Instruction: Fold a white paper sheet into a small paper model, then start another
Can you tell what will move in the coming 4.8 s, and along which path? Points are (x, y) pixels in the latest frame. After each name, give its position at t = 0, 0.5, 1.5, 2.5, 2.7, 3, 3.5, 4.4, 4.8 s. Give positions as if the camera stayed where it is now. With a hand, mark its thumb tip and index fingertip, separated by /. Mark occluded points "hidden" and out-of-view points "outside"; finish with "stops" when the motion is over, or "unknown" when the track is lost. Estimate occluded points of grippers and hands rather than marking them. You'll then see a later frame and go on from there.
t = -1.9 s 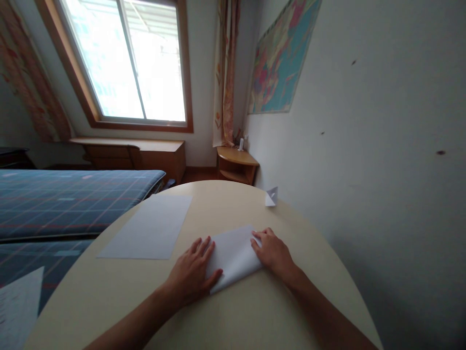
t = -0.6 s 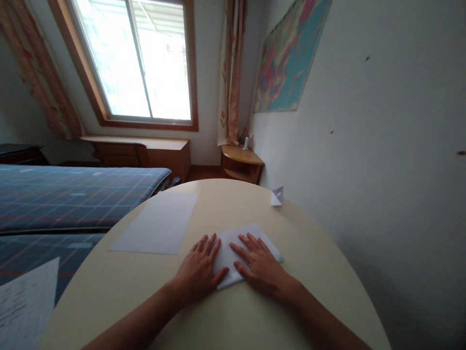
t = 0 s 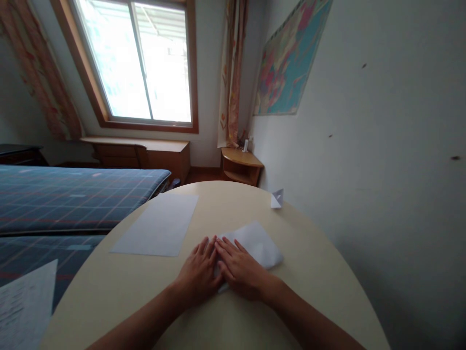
folded white paper sheet: (235, 257) (233, 259) (234, 259) (236, 267) (238, 266) (238, 265) (236, 261) (231, 246) (231, 245)
left hand: (225, 271)/(223, 244) (230, 270)/(221, 244) (231, 271)/(221, 244) (221, 262)/(225, 251) (236, 278)/(242, 252) (240, 288)/(240, 257) (233, 275)/(233, 249) (218, 295)/(211, 261) (231, 299)/(236, 264)
right hand: (217, 263)/(213, 244) (238, 250)/(241, 233) (236, 252)/(237, 234) (233, 275)/(232, 246) (235, 268)/(232, 246) (238, 266)/(231, 247) (233, 263)/(231, 242) (231, 244)/(227, 231) (231, 245)/(228, 231)

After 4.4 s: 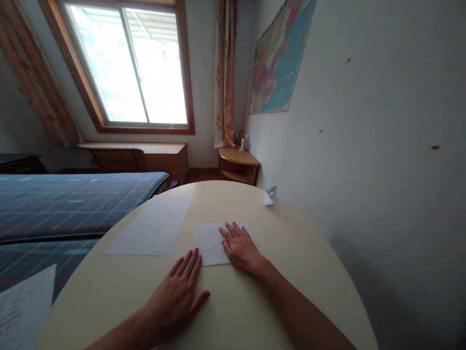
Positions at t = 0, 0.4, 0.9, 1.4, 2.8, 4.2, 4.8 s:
left hand: (208, 291)/(203, 258) (221, 294)/(226, 260) (215, 251)/(217, 234) (212, 239)/(214, 225) (215, 238)/(216, 227) (215, 239)/(217, 228) (204, 231)/(200, 219)
right hand: (223, 241)/(220, 229) (223, 242)/(220, 229) (216, 246)/(220, 228) (216, 248)/(220, 228) (246, 274)/(233, 264) (235, 259)/(243, 240) (218, 240)/(223, 223)

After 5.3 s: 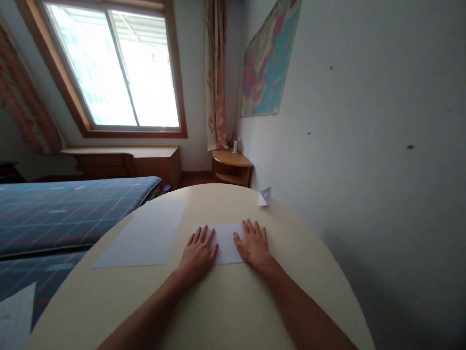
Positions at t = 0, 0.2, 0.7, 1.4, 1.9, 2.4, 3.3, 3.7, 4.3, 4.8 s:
folded white paper sheet: (224, 243) (221, 243) (214, 244) (213, 243) (220, 242) (218, 243) (217, 243) (221, 241) (224, 241) (225, 241)
left hand: (216, 245)/(213, 230) (217, 245)/(214, 231) (209, 244)/(199, 227) (205, 242)/(200, 227) (202, 245)/(202, 228) (205, 242)/(200, 226) (206, 242)/(200, 226) (216, 247)/(212, 229) (201, 258)/(200, 236) (220, 271)/(222, 247)
right hand: (236, 233)/(243, 221) (228, 238)/(226, 224) (218, 247)/(222, 228) (215, 238)/(220, 223) (196, 246)/(202, 230) (231, 255)/(241, 236) (221, 274)/(223, 248) (215, 270)/(217, 246) stops

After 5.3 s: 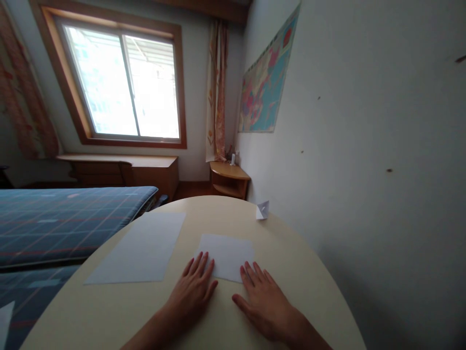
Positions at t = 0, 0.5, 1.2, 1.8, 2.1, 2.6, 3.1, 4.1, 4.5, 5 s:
folded white paper sheet: (226, 257) (220, 269) (221, 266) (219, 262) (219, 254) (221, 251) stops
left hand: (217, 282)/(215, 261) (208, 277)/(207, 254) (212, 279)/(214, 254) (212, 274)/(211, 251) (213, 273)/(214, 252) (213, 262)/(213, 247) (214, 264)/(213, 248) (193, 258)/(202, 245) (213, 263)/(219, 246) (215, 265)/(219, 255)
right hand: (232, 296)/(241, 269) (217, 291)/(214, 261) unknown

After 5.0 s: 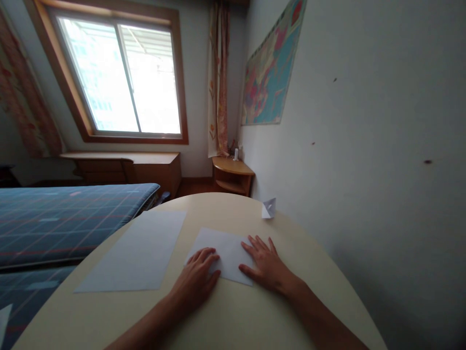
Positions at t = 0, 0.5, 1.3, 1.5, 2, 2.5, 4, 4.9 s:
folded white paper sheet: (226, 256) (224, 255) (223, 254) (223, 252) (220, 247) (225, 257) (231, 253) (231, 250)
left hand: (216, 271)/(221, 260) (215, 271)/(220, 257) (213, 267)/(219, 253) (213, 268)/(218, 251) (201, 244)/(184, 223) (221, 283)/(231, 271) (207, 268)/(219, 265) (211, 264)/(217, 265)

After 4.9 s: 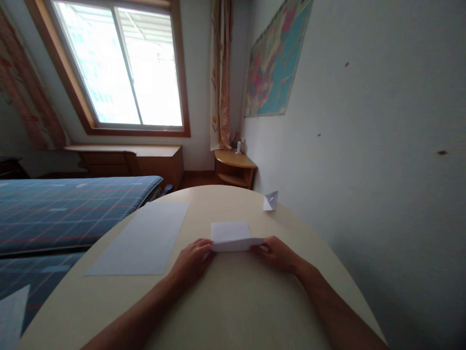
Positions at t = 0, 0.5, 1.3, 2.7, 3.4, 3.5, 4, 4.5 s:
folded white paper sheet: (233, 239) (235, 238) (233, 240) (234, 253) stops
left hand: (213, 252)/(220, 253) (213, 251)/(214, 254) (215, 250)/(213, 258) (223, 266)/(229, 250) (227, 274)/(230, 251) stops
right hand: (252, 248)/(252, 256) (252, 241)/(253, 249) (249, 234)/(248, 234) (253, 240)/(246, 236) (253, 240)/(246, 234) (253, 240)/(246, 234) (254, 237)/(251, 233) (235, 253)/(233, 242)

